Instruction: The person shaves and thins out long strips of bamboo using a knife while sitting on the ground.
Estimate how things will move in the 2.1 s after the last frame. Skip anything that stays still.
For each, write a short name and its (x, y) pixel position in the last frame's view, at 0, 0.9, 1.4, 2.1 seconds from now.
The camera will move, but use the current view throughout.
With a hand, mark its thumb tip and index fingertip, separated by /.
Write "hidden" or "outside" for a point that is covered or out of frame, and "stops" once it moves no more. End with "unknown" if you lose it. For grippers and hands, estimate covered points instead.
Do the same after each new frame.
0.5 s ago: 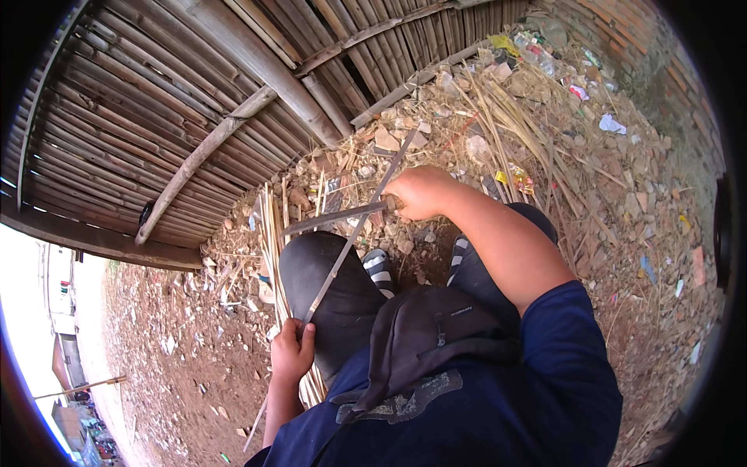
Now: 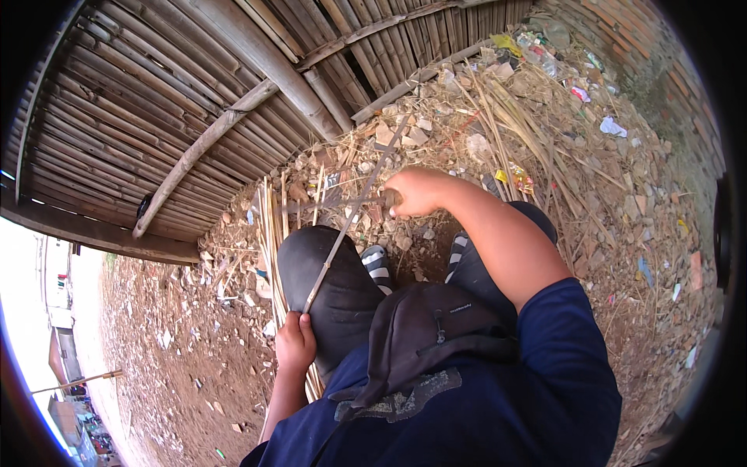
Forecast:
long-bladed knife: (338, 203) (326, 233) (323, 231) (355, 146)
right hand: (400, 208)/(397, 199) (392, 222)/(390, 217) (389, 217)/(388, 211) (401, 185)/(400, 178)

